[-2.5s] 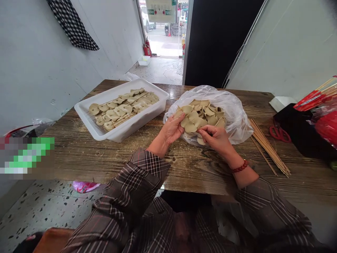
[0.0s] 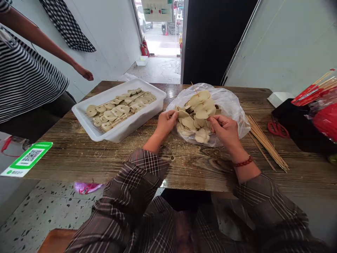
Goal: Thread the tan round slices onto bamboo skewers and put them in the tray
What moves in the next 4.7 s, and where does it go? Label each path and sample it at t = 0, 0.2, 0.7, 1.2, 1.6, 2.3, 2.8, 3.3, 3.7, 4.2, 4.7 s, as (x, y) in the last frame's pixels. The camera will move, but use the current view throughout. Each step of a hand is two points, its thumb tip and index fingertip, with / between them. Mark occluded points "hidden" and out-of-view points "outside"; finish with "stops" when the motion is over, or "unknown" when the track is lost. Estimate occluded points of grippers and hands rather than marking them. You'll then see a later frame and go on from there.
bamboo skewer with tan slices: (202, 104) (197, 111) (188, 121) (188, 122) stops
tan round slice: (195, 100) (189, 106) (181, 119) (180, 121) stops
tan round slice: (182, 113) (174, 110) (168, 107) (168, 105) (170, 107) stops
left hand: (179, 113)/(181, 116) (172, 108)/(175, 111) (168, 109)/(168, 106) (166, 108)/(166, 105) (169, 108)/(169, 107) (171, 110)/(171, 108) (168, 108)/(167, 107) (168, 108)/(166, 108) (167, 108)/(166, 107) (170, 109)/(168, 110) (169, 110)/(168, 109)
right hand: (210, 119)/(207, 123) (206, 123)/(204, 127) (201, 130)/(201, 135) (200, 131)/(200, 135) (201, 131)/(200, 136) (200, 130)/(198, 134) (200, 131)/(198, 135) (200, 132)/(198, 136) (198, 131)/(197, 136) stops

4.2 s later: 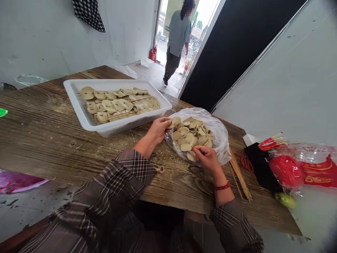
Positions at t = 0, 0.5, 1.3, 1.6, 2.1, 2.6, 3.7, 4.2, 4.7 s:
bamboo skewer with tan slices: (184, 138) (184, 137) (191, 136) (192, 135) (193, 136) (192, 136) (182, 115) (112, 105) (113, 114)
tan round slice: (177, 135) (177, 135) (181, 132) (182, 131) (182, 132) (181, 131) (183, 116) hidden hidden
tan round slice: (175, 122) (176, 121) (181, 123) (183, 123) (183, 122) (182, 122) (178, 104) (105, 110) (107, 120)
left hand: (174, 121)/(172, 121) (174, 122)/(173, 120) (181, 123)/(178, 122) (185, 125)/(184, 123) (184, 126)/(183, 124) (183, 125)/(182, 124) (181, 129)/(181, 126) (182, 130)/(179, 132) unknown
right hand: (194, 150)/(191, 152) (193, 149)/(190, 152) (195, 146)/(191, 150) (196, 145)/(191, 149) (198, 146)/(192, 149) (197, 146)/(192, 150) (198, 133)/(196, 132) (148, 108)/(146, 111) (141, 110)/(138, 113)

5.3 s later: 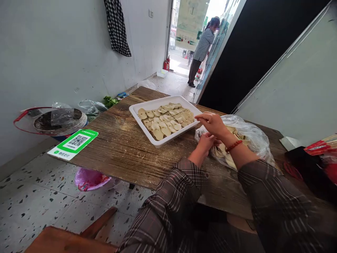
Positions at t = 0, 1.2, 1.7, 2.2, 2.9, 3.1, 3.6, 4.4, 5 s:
bamboo skewer: hidden hidden (277, 167) (292, 148) (237, 126) (245, 125) stops
left hand: (221, 134)/(218, 136) (223, 133)/(222, 133) (223, 133)/(221, 135) (223, 133)/(222, 134) (218, 143)/(219, 140) (218, 142)/(220, 140) (220, 140)/(221, 139) (220, 141)/(221, 139) (223, 137)/(220, 136)
right hand: (199, 119)/(194, 119) (280, 181)/(279, 181) (279, 180)/(280, 185) (286, 164)/(277, 158) (242, 141)/(237, 141) (247, 143)/(242, 143) (248, 143)/(244, 144) (246, 144)/(241, 145) (248, 144)/(241, 142)

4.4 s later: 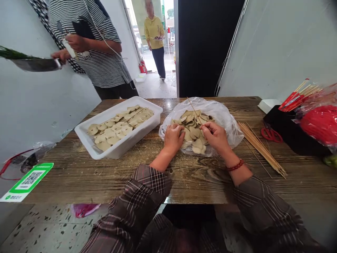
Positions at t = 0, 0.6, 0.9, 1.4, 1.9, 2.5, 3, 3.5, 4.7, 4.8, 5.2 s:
bamboo skewer: (195, 112) (195, 111) (188, 117) (183, 126) (183, 131) stops
tan round slice: hidden (183, 129) (176, 125) stops
left hand: (183, 133)/(184, 131) (180, 129)/(177, 129) (175, 125)/(171, 123) (172, 125)/(170, 124) (171, 126)/(170, 124) (170, 124)/(169, 122) (171, 124)/(169, 123) (174, 125)/(173, 124) (174, 125)/(171, 126) (175, 125)/(172, 126) (172, 124)/(169, 124)
right hand: (203, 129)/(200, 131) (203, 129)/(199, 128) (198, 135)/(192, 132) (196, 138)/(190, 136) (192, 140)/(189, 142) (190, 143)/(184, 140) stops

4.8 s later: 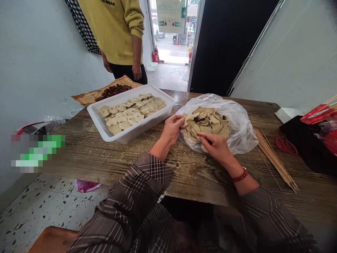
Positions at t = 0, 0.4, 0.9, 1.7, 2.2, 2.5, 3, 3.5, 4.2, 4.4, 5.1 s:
bamboo skewer: (193, 128) (193, 128) (194, 128) (193, 128) (193, 127) (194, 126) (195, 124) (195, 126) (195, 122) (216, 114) (219, 108)
tan round slice: (187, 119) (186, 118) (188, 118) (189, 119) (189, 118) (190, 118) (197, 123) (192, 121) (201, 127) (216, 117) (220, 116)
left hand: (188, 119)/(184, 119) (185, 117)/(182, 117) (186, 118)/(182, 118) (188, 119)/(184, 120) (188, 119)/(185, 118) (187, 120)/(184, 118) (196, 124)/(193, 122) (194, 121)/(192, 119) (204, 127)/(202, 127) (198, 121)/(196, 120) (194, 134)/(201, 124)
right hand: (201, 138)/(195, 135) (201, 138)/(195, 135) (201, 138)/(196, 135) (201, 139)/(196, 136) (201, 137)/(196, 135) (202, 138)/(195, 136) (203, 135)/(198, 134) (200, 136)/(198, 139) (202, 135)/(201, 139) (220, 125)/(217, 128) (222, 123)/(218, 125)

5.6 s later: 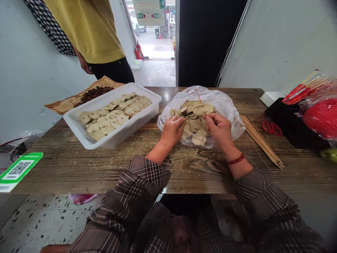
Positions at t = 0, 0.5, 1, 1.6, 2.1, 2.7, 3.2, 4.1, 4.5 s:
bamboo skewer: (201, 102) (200, 103) (184, 120) (182, 122) stops
tan round slice: (203, 109) (203, 109) (189, 122) (187, 126) stops
tan round slice: hidden (182, 120) (172, 114) (166, 110) (168, 110) (169, 110) (168, 112) (172, 113) (173, 113)
left hand: (183, 124)/(187, 122) (177, 121)/(176, 120) (169, 113)/(166, 112) (164, 112)/(159, 112) (166, 112)/(162, 113) (169, 113)/(164, 114) (168, 112)/(164, 112) (170, 113)/(166, 114) (172, 114)/(167, 115)
right hand: (206, 117)/(203, 119) (206, 117)/(203, 119) (194, 129)/(192, 132) (192, 133)/(192, 137) stops

